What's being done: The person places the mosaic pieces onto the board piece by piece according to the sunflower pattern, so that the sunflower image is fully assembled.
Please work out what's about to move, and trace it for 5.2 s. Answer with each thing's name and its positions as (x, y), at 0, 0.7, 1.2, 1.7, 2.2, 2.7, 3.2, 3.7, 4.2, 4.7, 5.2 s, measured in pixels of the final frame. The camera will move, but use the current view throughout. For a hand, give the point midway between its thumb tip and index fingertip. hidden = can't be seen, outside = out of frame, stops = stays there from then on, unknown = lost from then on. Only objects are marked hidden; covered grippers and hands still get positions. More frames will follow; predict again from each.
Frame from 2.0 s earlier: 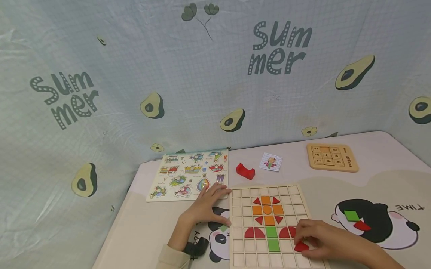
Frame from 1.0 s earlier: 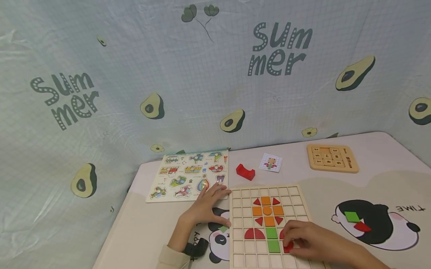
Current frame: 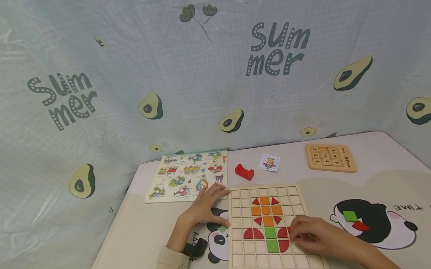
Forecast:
red quarter-circle mosaic piece: (360, 226) (360, 226) (360, 226) (360, 226) (359, 226) (359, 226) (359, 227) (353, 225) (339, 224) (319, 236) (297, 242)
right hand: (288, 243) (279, 236) (298, 233) (323, 231) (344, 226) (352, 228) (352, 230) (348, 228) (335, 226) (313, 238) (290, 245)

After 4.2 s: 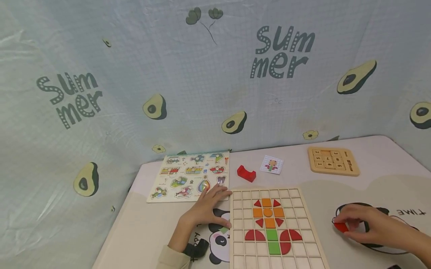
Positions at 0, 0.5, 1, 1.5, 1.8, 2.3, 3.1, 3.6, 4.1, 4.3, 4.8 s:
red quarter-circle mosaic piece: (341, 227) (321, 239) (299, 245) (282, 247) (269, 248) (264, 248) stops
right hand: (337, 229) (315, 241) (292, 247) (272, 252) (263, 251) (256, 254) (256, 252) (267, 246) (294, 229) (304, 226) (329, 218)

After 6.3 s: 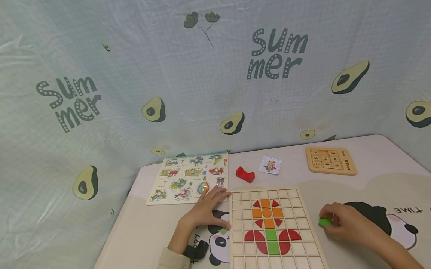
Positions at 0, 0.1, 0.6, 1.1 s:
green square mosaic piece: (326, 222) (323, 224) (302, 233) (285, 254)
right hand: (320, 225) (318, 226) (295, 237) (278, 256)

